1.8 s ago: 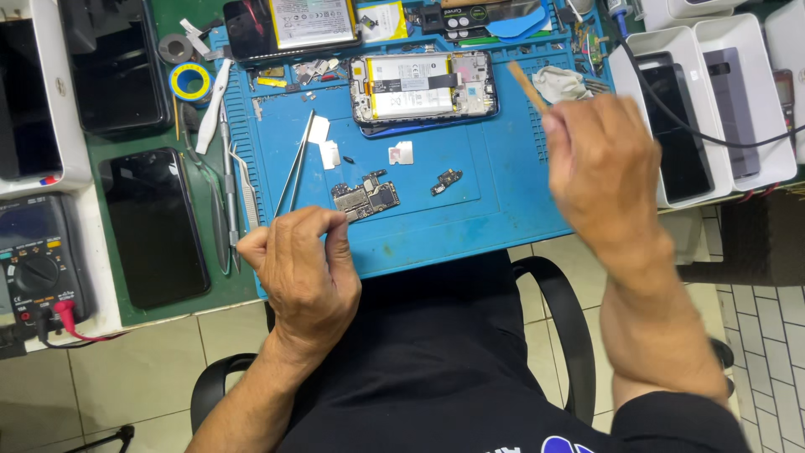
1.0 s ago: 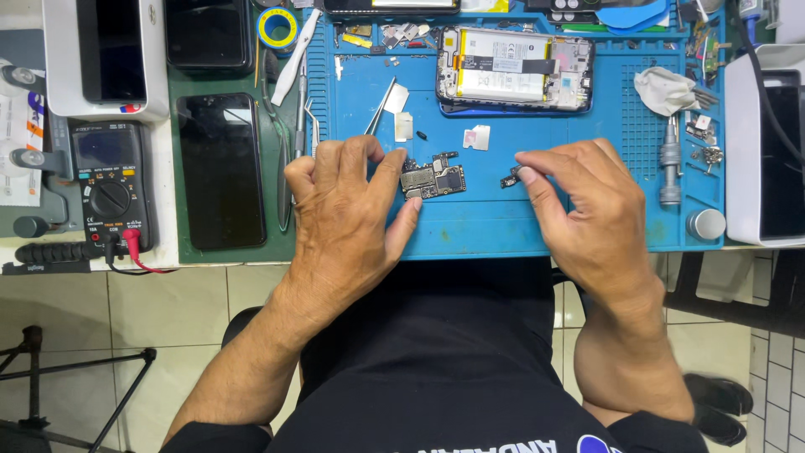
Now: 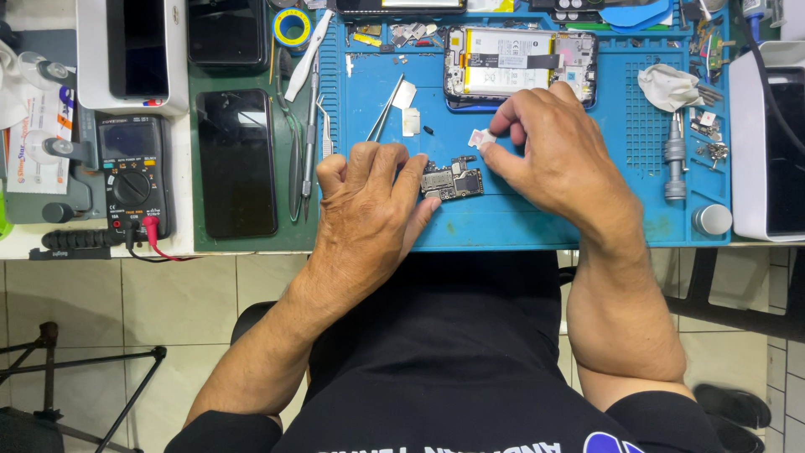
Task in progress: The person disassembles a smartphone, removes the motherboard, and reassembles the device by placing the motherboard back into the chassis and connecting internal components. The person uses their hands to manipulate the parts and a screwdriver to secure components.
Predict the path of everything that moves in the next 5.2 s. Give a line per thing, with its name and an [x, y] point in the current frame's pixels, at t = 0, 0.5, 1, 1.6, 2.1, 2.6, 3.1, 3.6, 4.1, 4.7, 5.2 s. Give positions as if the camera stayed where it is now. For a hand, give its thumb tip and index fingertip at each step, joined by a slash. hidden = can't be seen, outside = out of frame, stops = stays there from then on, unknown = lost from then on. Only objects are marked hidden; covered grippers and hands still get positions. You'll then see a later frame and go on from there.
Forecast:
metal shield with pink pad: [482, 140] [481, 140] [496, 146] [477, 164] [478, 166] [474, 181] [477, 179] [476, 179] [473, 177] stops
left hand: [437, 200]/[418, 163] [434, 197]/[423, 153] [437, 171]/[439, 154] [469, 163]/[469, 153] [472, 165]/[464, 157] [466, 173]/[459, 172] [471, 175]/[461, 172] [468, 172]/[458, 178] [455, 183]/[470, 176] [443, 190]/[464, 178] [461, 184]/[463, 175]
right hand: [485, 148]/[498, 135] [481, 142]/[502, 137] [505, 138]/[494, 124] [490, 152]/[484, 137] [489, 154]/[486, 138] [517, 171]/[509, 165] [513, 181]/[499, 173] [507, 186]/[485, 174] [500, 184]/[481, 170] [496, 184]/[475, 165] [503, 177]/[478, 164]

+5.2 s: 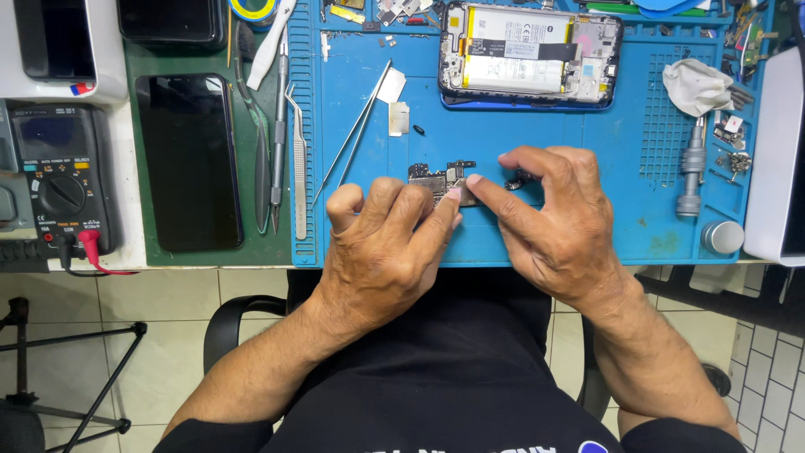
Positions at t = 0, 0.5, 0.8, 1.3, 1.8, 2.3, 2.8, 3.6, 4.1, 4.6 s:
phone motherboard: [441, 184] [441, 183] [440, 186] [443, 186] [445, 185] [442, 187] [442, 186] [445, 194] [455, 214] [484, 263]
left hand: [452, 207]/[455, 196] [430, 198]/[451, 186] [443, 202]/[455, 187] [438, 223]/[454, 201] [449, 225]/[455, 202] [474, 243]/[461, 203] [474, 242]/[462, 195] [425, 206]/[410, 176] [431, 217]/[423, 213] [474, 265]/[458, 265]
right hand: [500, 195]/[473, 179] [494, 190]/[474, 176] [502, 190]/[466, 173] [512, 207]/[474, 194] [512, 205]/[469, 194] [517, 192]/[471, 175] [520, 192]/[477, 174] [453, 205]/[472, 168] [465, 232]/[474, 187] [500, 285]/[503, 238]

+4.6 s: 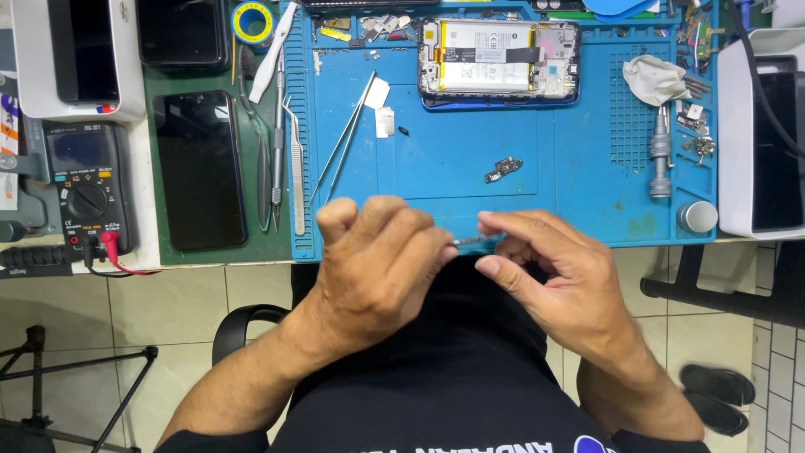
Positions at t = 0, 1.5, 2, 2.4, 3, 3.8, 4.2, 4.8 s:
phone motherboard: [463, 242] [449, 203] [461, 200] [467, 196] [464, 186] stops
small charging sub-board: [503, 169] [499, 174] [579, 135] stops
straight metal tweezers: [347, 135] [347, 135] [347, 135] [347, 135] [347, 135] [318, 118] [306, 121] [309, 107]
left hand: [449, 237]/[437, 241] [447, 238]/[432, 170] [456, 236]/[448, 165] [461, 232]/[457, 160] [449, 222]/[425, 148] [329, 145]/[313, 166] [335, 149]/[304, 170] [351, 148]/[324, 161]
right hand: [481, 264]/[481, 221] [505, 179]/[509, 162] [579, 144]/[593, 119] [590, 146]/[604, 113] [506, 189]/[512, 160] [491, 168]/[490, 157] [490, 171]/[489, 158] [499, 164]/[496, 154]

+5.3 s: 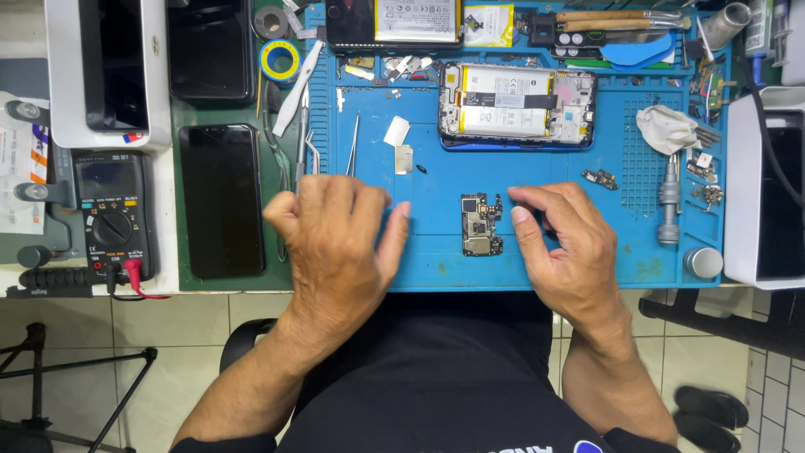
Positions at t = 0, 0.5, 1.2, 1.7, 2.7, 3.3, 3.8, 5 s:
phone chassis with battery: [518, 103] [518, 103] [518, 103] [518, 103] [514, 97] [609, 190] [590, 241] [585, 242]
left hand: [404, 204]/[380, 215] [480, 259]/[468, 197] [477, 256]/[463, 206] [477, 263]/[434, 268] [470, 259]/[430, 261] [466, 248]/[433, 259] [465, 241]/[437, 249] [463, 246]/[459, 184]
right hand: [518, 208]/[513, 192] [522, 209]/[512, 193] [624, 87]/[620, 57] [602, 89]/[594, 59] [521, 138]/[499, 57] [606, 238]/[625, 164] [592, 282]/[594, 238] [521, 112]/[529, 107]

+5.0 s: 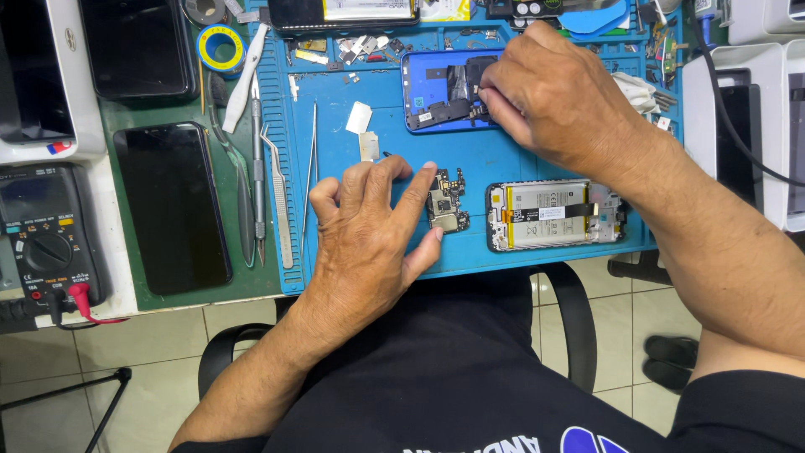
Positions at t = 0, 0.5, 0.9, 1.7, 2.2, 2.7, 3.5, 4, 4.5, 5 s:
tiny camera module: [482, 106] [467, 196] [461, 203] [455, 200] [455, 199] [457, 200] [458, 196] [458, 186] [461, 176] [463, 175]
left hand: [437, 232]/[427, 168] [440, 234]/[425, 168] [441, 238]/[426, 172] [418, 223]/[441, 203] [420, 222]/[443, 203] [430, 220]/[444, 206] [428, 219]/[436, 196] [399, 217]/[410, 196] [419, 216]/[417, 190] [417, 214]/[416, 193]
right hand: [483, 88]/[492, 82] [475, 186]/[484, 186] [464, 197]/[472, 199] [477, 192]/[467, 196] [472, 195]/[469, 198] [465, 202]/[463, 196] [466, 196]/[468, 195] [467, 184]/[470, 183] [469, 173]/[470, 170] [474, 172]/[475, 170]

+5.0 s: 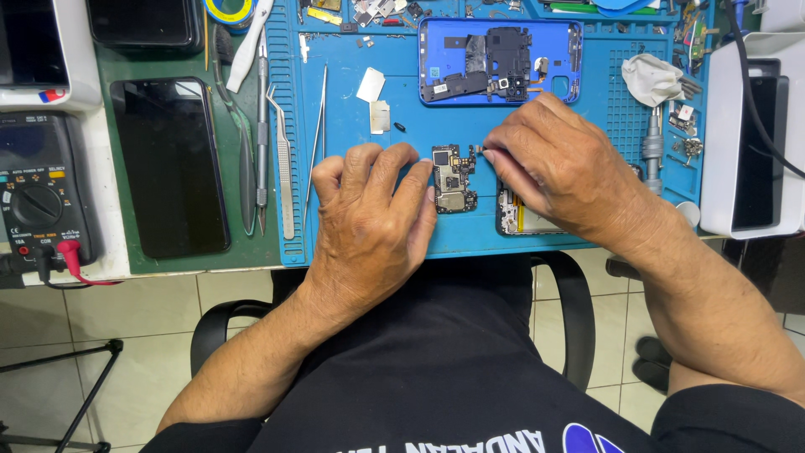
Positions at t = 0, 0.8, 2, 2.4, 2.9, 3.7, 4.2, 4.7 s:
tiny camera module: [478, 150] [478, 156] [459, 175] stops
left hand: [427, 188]/[428, 165] [483, 212]/[421, 162] [422, 200]/[445, 175] [429, 191]/[449, 178] [425, 196]/[447, 176] [431, 192]/[443, 173] [422, 191]/[448, 178] [431, 195]/[447, 177]
right hand: [490, 147]/[491, 145] [488, 154]/[489, 150] [463, 183]/[465, 171] [463, 182]/[466, 172] [466, 180]/[467, 170] [466, 176]/[468, 170] [467, 177]/[471, 172] [475, 178]/[469, 168]

